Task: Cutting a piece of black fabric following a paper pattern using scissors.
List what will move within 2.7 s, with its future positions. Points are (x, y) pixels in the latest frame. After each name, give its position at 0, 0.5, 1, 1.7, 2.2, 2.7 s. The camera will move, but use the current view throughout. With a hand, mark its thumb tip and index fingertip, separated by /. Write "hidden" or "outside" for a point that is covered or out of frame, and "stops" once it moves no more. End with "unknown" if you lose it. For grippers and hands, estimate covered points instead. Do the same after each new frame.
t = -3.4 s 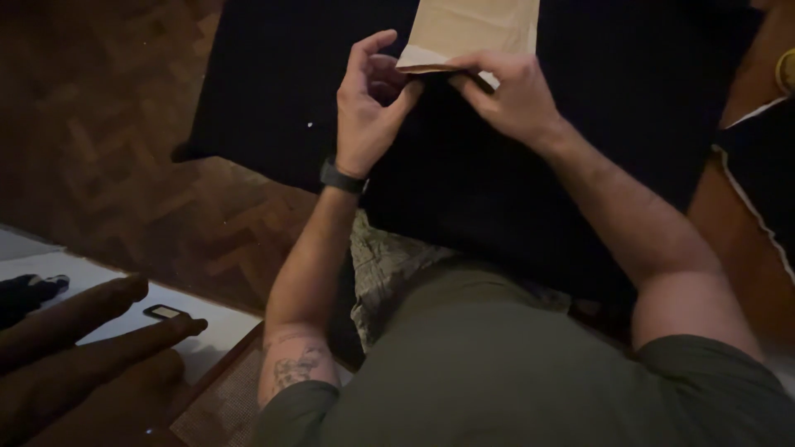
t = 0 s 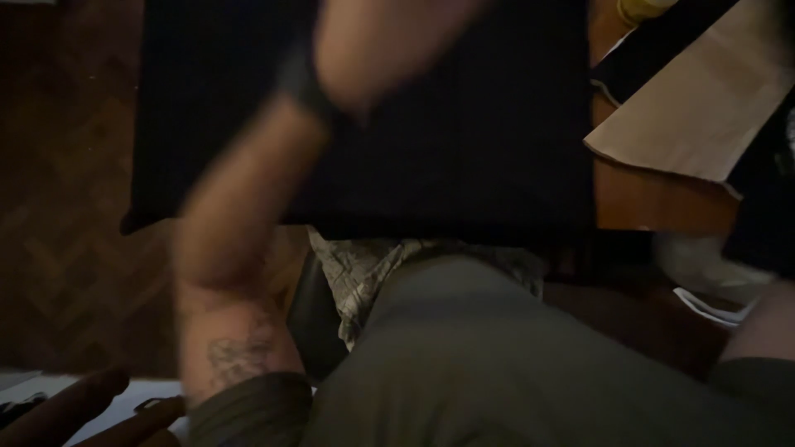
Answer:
large black fabric: (385, 137) (423, 185) (454, 222) (434, 217) (438, 190) (420, 175)
left hand: (458, 65)/(444, 31) (515, 262)/(494, 247) (241, 218)/(251, 211) (200, 220)/(159, 204) (265, 120)/(228, 70) (251, 118)/(207, 58)

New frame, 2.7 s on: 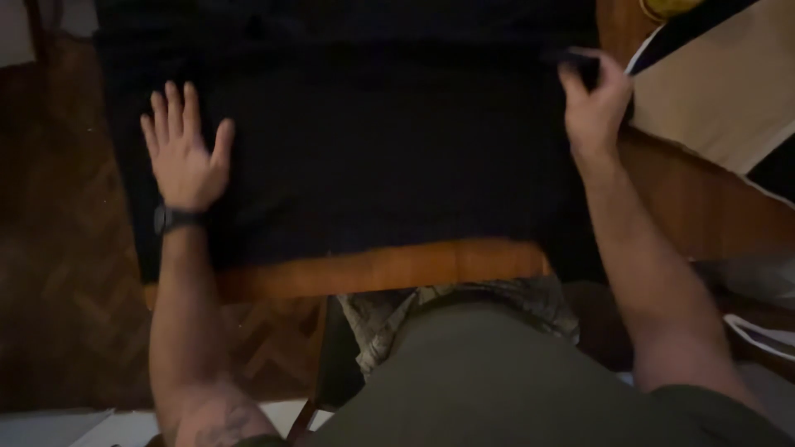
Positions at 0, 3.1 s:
large black fabric: (379, 137) (427, 205)
right hand: (570, 61)/(572, 54) (744, 156)/(788, 127)

